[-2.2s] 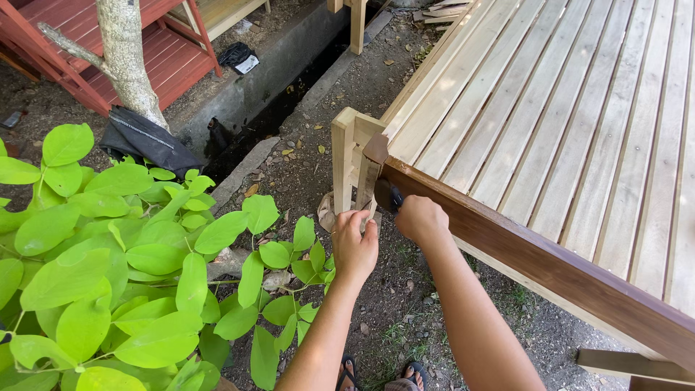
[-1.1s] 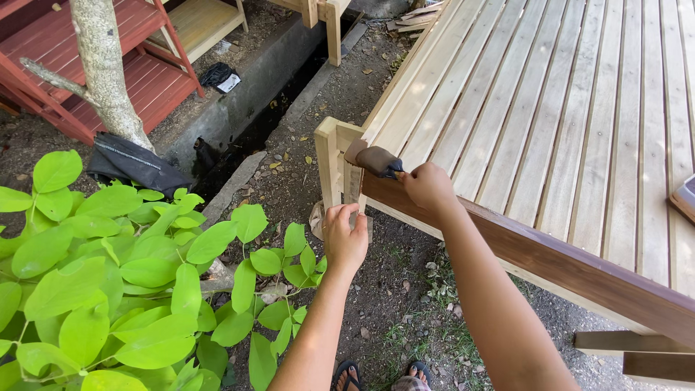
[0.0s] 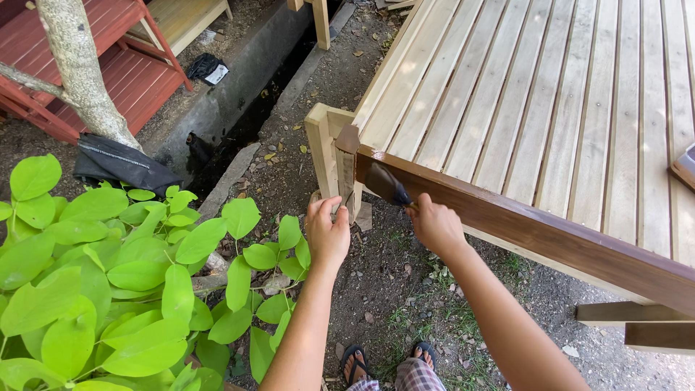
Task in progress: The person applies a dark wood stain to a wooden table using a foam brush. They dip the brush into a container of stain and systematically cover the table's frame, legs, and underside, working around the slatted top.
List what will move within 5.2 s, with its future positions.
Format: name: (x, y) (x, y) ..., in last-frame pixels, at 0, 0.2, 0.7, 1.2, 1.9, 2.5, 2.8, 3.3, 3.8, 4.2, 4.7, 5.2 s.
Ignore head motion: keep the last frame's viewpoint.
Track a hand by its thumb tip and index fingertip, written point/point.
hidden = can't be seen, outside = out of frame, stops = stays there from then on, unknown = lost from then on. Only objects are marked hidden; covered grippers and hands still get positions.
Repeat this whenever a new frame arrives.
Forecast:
dark brush with wooden handle: (392, 188) (379, 196) (388, 204) (467, 245) (413, 201) (367, 175) (394, 185) (508, 234) (629, 285) (492, 215) (440, 204) (540, 256)
left hand: (344, 208)/(339, 199) (345, 213)/(341, 204) (355, 226)/(352, 218) (360, 220)/(358, 213) (360, 219)/(357, 210) (356, 212)/(352, 205) (366, 215)/(364, 207) (451, 239)/(445, 229) (495, 272)/(488, 261) (453, 261)/(445, 250) (430, 260)/(421, 248) (455, 265)/(444, 251)
right hand: (408, 209)/(423, 209) (392, 214)/(406, 212) (400, 221)/(415, 217) (478, 274)/(491, 275) (426, 226)/(441, 229) (383, 196)/(396, 197) (412, 205)/(425, 204) (535, 265)/(546, 256) (652, 315)/(664, 320) (514, 238)/(528, 236) (454, 231)/(471, 225) (559, 276)/(575, 277)

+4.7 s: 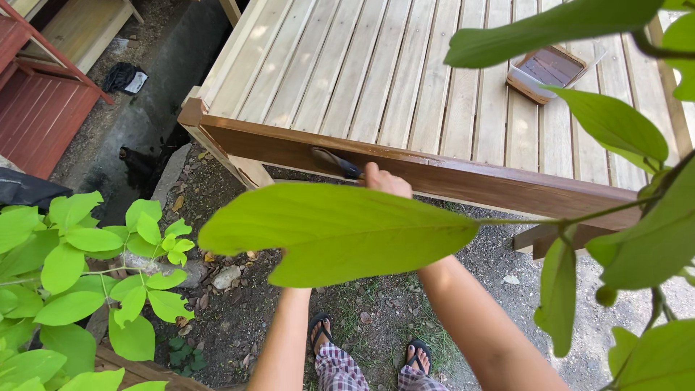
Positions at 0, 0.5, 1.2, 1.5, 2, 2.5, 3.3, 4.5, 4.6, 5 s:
dark brush with wooden handle: (341, 164) (447, 194) (494, 218) (516, 228) (381, 189) (242, 149) (517, 226) (431, 206) (391, 202) (489, 213)
left hand: (330, 219)/(324, 209) (354, 218)/(347, 208) (332, 218)/(323, 208) (365, 219)/(355, 208) (327, 220)/(319, 209) (269, 217)/(266, 207) (392, 203)/(392, 194) (373, 194)/(372, 185) (374, 193)/(374, 184) (407, 186)/(408, 175)
right hand: (360, 187)/(375, 179) (465, 210)/(480, 207) (401, 208)/(403, 195) (519, 235)/(533, 238) (364, 202)/(370, 192) (269, 184)/(282, 176) (540, 245)/(556, 248) (455, 218)/(465, 221) (404, 209)/(416, 213) (513, 229)/(528, 230)

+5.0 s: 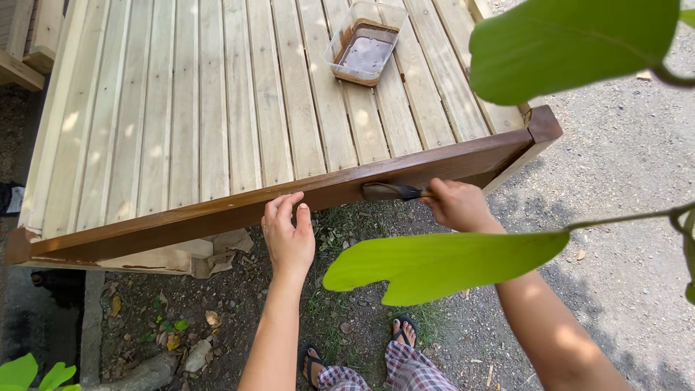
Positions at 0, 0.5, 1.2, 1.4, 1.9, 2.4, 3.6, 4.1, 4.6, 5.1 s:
dark brush with wooden handle: (396, 192) (373, 194) (426, 181) (364, 189) (396, 186) (494, 188) (462, 179) (458, 181) (443, 181) (407, 187)
left hand: (304, 206)/(301, 195) (310, 194)/(307, 182) (318, 181)/(316, 170) (331, 176)/(329, 166) (324, 170)/(322, 158) (324, 161)/(326, 149) (338, 166)/(347, 155) (364, 166)/(372, 154) (380, 159)/(388, 147) (377, 157)/(384, 146)
right hand: (422, 198)/(435, 193) (401, 202)/(412, 199) (449, 191)/(464, 188) (391, 191)/(404, 187) (422, 193)/(436, 187) (512, 210)/(527, 219) (441, 179)/(440, 178) (435, 186)/(434, 184) (415, 194)/(416, 192) (377, 203)/(384, 199)

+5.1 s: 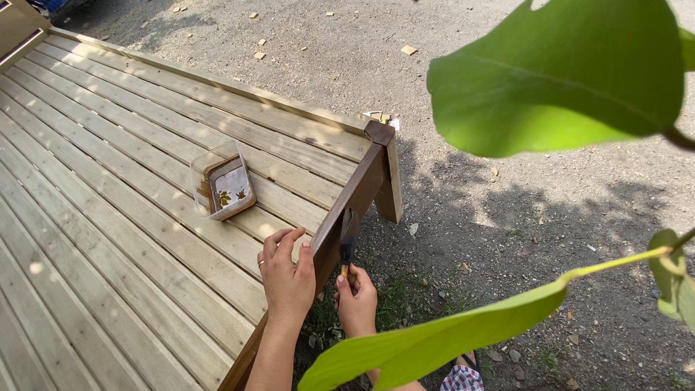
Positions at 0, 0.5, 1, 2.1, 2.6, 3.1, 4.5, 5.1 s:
dark brush with wooden handle: (347, 241) (349, 235) (386, 173) (385, 191) (365, 210) (383, 172) (338, 249) (373, 201)
left hand: (304, 246)/(302, 233) (317, 237)/(312, 225) (310, 262)/(305, 249) (314, 251)/(305, 233) (318, 249)/(308, 232) (311, 249)/(301, 233) (301, 260)/(293, 243) (307, 264)/(299, 248)
right hand: (339, 274)/(341, 266) (342, 271)/(343, 262) (377, 202)/(377, 197) (378, 222)/(378, 214) (360, 253)/(362, 242) (373, 201)/(372, 199) (329, 290)/(333, 279) (364, 225)/(360, 227)

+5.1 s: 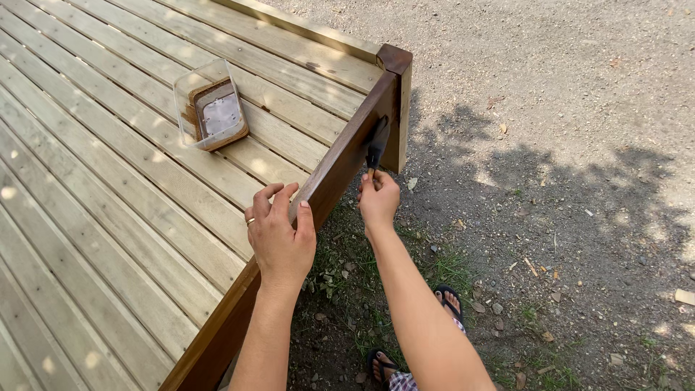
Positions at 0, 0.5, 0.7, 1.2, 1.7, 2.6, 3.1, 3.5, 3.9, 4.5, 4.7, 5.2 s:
dark brush with wooden handle: (376, 147) (376, 160) (387, 143) (393, 141) (398, 118) (397, 142) (403, 112) (427, 142) (409, 149) (413, 112) (437, 106) (395, 142)
left hand: (302, 205)/(294, 189) (309, 199)/(301, 182) (316, 199)/(307, 182) (338, 186)/(327, 169) (361, 166)/(350, 150) (351, 174)/(341, 160) (367, 157)/(355, 143) (363, 149)/(353, 134) (359, 152)/(348, 138) (359, 137)/(348, 126) (359, 140)/(348, 127) (332, 159)/(323, 147)
right hand: (364, 172)/(360, 174) (366, 179)/(364, 183) (377, 160)/(376, 162) (397, 160)/(396, 166) (408, 142)/(405, 146) (401, 155)/(401, 164) (412, 124)/(414, 138) (441, 154)/(443, 161) (431, 167)/(429, 156) (444, 133)/(437, 121) (455, 138)/(461, 126) (404, 153)/(400, 165)

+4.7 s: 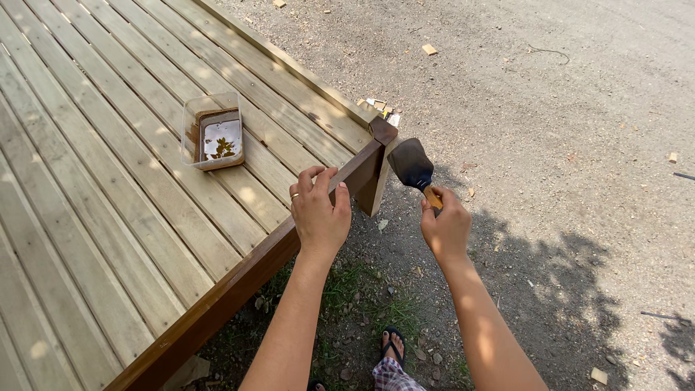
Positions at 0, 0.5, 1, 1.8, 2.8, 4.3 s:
dark brush with wooden handle: (415, 169) (373, 189) (390, 166) (354, 81) (253, 48) (222, 129)
clear plastic stain container: (214, 134) (214, 134) (214, 134) (214, 134) (209, 158) (220, 147)
left hand: (341, 187)/(334, 172) (314, 198)/(308, 185) (309, 184)/(305, 170) (274, 174)/(259, 162) (258, 128)/(194, 121) (200, 191)/(146, 191)
right hand: (424, 200)/(432, 191) (379, 201)/(374, 210) (413, 189)/(396, 193) (374, 104)/(376, 103) (287, 65)/(287, 54) (254, 127)/(244, 122)

